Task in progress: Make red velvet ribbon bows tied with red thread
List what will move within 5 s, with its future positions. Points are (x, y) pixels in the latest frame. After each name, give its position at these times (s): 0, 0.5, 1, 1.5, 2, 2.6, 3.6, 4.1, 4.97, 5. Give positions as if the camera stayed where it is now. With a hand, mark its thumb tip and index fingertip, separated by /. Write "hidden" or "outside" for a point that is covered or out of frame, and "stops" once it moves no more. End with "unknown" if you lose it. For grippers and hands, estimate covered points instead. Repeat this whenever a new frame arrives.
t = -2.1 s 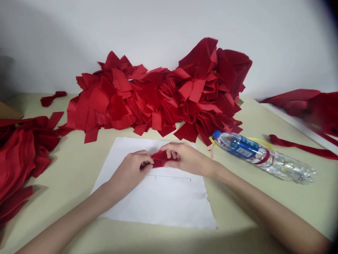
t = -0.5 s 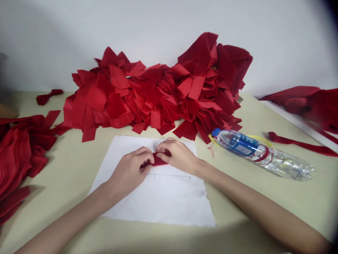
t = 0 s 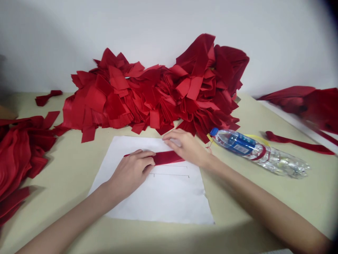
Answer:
left hand: (151, 163)/(154, 171) (150, 162)/(154, 169) (149, 162)/(153, 169) (151, 163)/(158, 162) (153, 162)/(156, 162) (154, 160)/(153, 169) (154, 160)/(153, 160) (156, 159)/(152, 151) (157, 158)/(156, 160) (157, 158)/(156, 161)
right hand: (167, 142)/(163, 143) (182, 154)/(179, 156) (184, 154)/(182, 155) (184, 153)/(181, 155) (184, 153)/(181, 155) (184, 152)/(182, 155) (171, 152)/(167, 156) (159, 156)/(158, 154) (160, 155)/(161, 157) (160, 156)/(161, 157)

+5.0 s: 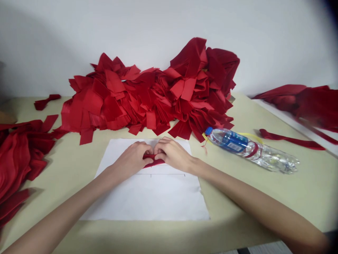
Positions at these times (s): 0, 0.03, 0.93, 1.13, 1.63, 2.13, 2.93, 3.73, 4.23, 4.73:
red velvet ribbon bow: (154, 162) (154, 162) (156, 155) (156, 165) (156, 166) (157, 169) (156, 168) (157, 167) (156, 168) (156, 171)
left hand: (153, 157)/(152, 159) (153, 158)/(152, 160) (150, 158)/(154, 161) (151, 167)/(153, 174) (153, 170)/(152, 180) (153, 168)/(155, 176) (154, 164)/(150, 172) (145, 175)/(150, 180) (154, 167)/(151, 174) (152, 167)/(151, 174)
right hand: (157, 155)/(157, 156) (156, 155)/(157, 156) (162, 159)/(162, 163) (161, 167)/(160, 171) (160, 169)/(160, 173) (160, 171)/(158, 171) (161, 165)/(159, 166) (165, 166)/(161, 170) (158, 168)/(160, 166) (160, 167)/(160, 169)

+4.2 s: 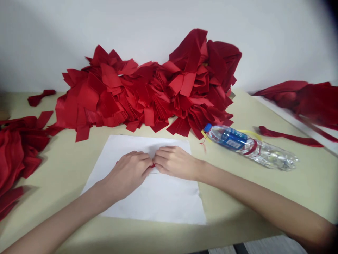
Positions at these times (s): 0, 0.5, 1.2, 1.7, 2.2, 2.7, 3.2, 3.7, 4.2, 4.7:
red velvet ribbon bow: (153, 165) (153, 168) (154, 169) (152, 169) (153, 167) (147, 165) (138, 161) (151, 180) (146, 176) (146, 174)
thin red thread: (203, 143) (203, 143) (203, 143) (203, 143) (203, 143) (203, 143) (203, 143) (203, 142) (203, 142) (230, 101)
left hand: (152, 165)/(149, 172) (149, 164)/(148, 172) (145, 175)/(148, 180) (148, 171)/(146, 179) (148, 165)/(146, 174) (150, 165)/(146, 174) (138, 157)/(139, 161) (152, 178)/(151, 180) (147, 171)/(147, 173) (147, 168)/(148, 170)
right hand: (155, 166)/(158, 164) (158, 165)/(158, 166) (162, 174)/(161, 172) (155, 169)/(161, 170) (154, 169)/(157, 164) (155, 162)/(158, 164) (166, 146)/(161, 146) (161, 155)/(158, 159) (208, 141)/(202, 142) (234, 98)/(233, 97)

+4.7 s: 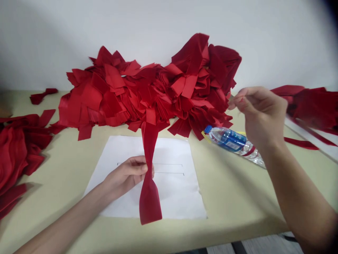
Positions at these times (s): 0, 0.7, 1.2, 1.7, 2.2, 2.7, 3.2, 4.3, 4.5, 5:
red velvet ribbon bow: (149, 172) (148, 161) (149, 161) (151, 165) (141, 157) (146, 160) (146, 159) (146, 159) (145, 159) (144, 163)
clear plastic bottle with blue cap: (247, 148) (253, 177) (248, 167) (248, 166) (250, 168) (249, 173) stops
thin red thread: (231, 103) (152, 161) (152, 161) (155, 162) (154, 156) (151, 154) (152, 156) (151, 155) (150, 156) (152, 161)
left hand: (150, 167)/(151, 168) (148, 159)/(150, 160) (148, 159)/(149, 159) (150, 164)/(155, 157) (141, 152)/(145, 151) (147, 157)/(151, 155) (145, 156)/(146, 154) (145, 156)/(148, 154) (145, 157)/(146, 155) (144, 161)/(145, 157)
right hand: (235, 100)/(234, 99) (152, 158)/(150, 160) (153, 162)/(156, 167) (154, 161)/(159, 168) (161, 157)/(166, 160) (156, 147)/(147, 146) (151, 157)/(153, 157) (154, 150)/(148, 144) (151, 158)/(151, 159) (156, 157)/(157, 163)

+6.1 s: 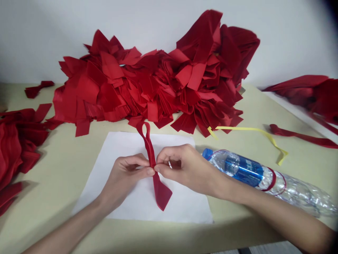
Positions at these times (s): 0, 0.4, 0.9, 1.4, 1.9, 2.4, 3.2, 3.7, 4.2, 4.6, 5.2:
red velvet ribbon bow: (154, 169) (156, 170) (152, 167) (148, 167) (150, 171) (172, 219) (158, 195) (160, 198) (153, 190) (169, 219) (150, 190)
clear plastic bottle with blue cap: (267, 179) (267, 179) (267, 179) (271, 178) (274, 179) (274, 179) (272, 176) (271, 176) (271, 176) (270, 177) (276, 178)
left hand: (156, 171)/(153, 169) (158, 175)/(155, 169) (153, 164)/(154, 166) (147, 162)/(152, 162) (155, 169)/(157, 166) (175, 218)/(169, 201) (163, 193)/(161, 176) (166, 193)/(159, 180) (158, 184)/(157, 173) (170, 218)/(166, 200) (155, 185)/(153, 176)
right hand: (160, 166)/(162, 174) (162, 167)/(162, 172) (158, 165)/(159, 170) (158, 162)/(161, 166) (161, 171)/(159, 170) (168, 203)/(166, 203) (169, 181)/(162, 178) (163, 189)/(163, 191) (164, 177)/(161, 177) (164, 198)/(160, 196) (159, 177)/(155, 176)

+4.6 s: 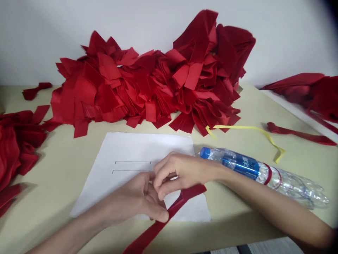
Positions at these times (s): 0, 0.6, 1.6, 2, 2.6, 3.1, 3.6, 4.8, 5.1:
red velvet ribbon bow: (166, 217) (147, 189) (144, 161) (152, 169) (159, 181) (154, 182) hidden (149, 166) (148, 166)
clear plastic bottle with blue cap: (263, 174) (268, 175) (267, 174) (265, 169) (244, 157) (239, 150) (245, 150) (235, 149) (235, 149)
thin red thread: hidden hidden (152, 156) hidden hidden hidden hidden (197, 136) (197, 136)
left hand: (167, 216)/(163, 199) (152, 184)/(150, 175) (146, 156)/(145, 151) (153, 164)/(157, 161) (160, 179)/(166, 173) (157, 179)/(158, 179) unknown
right hand: (161, 197)/(158, 195) (156, 176)/(152, 176) (159, 160)/(156, 165) (168, 152)/(176, 166) (188, 170)/(187, 186) (179, 160)/(174, 189) (180, 158)/(181, 179) (149, 168)/(153, 167) (152, 162)/(153, 166)

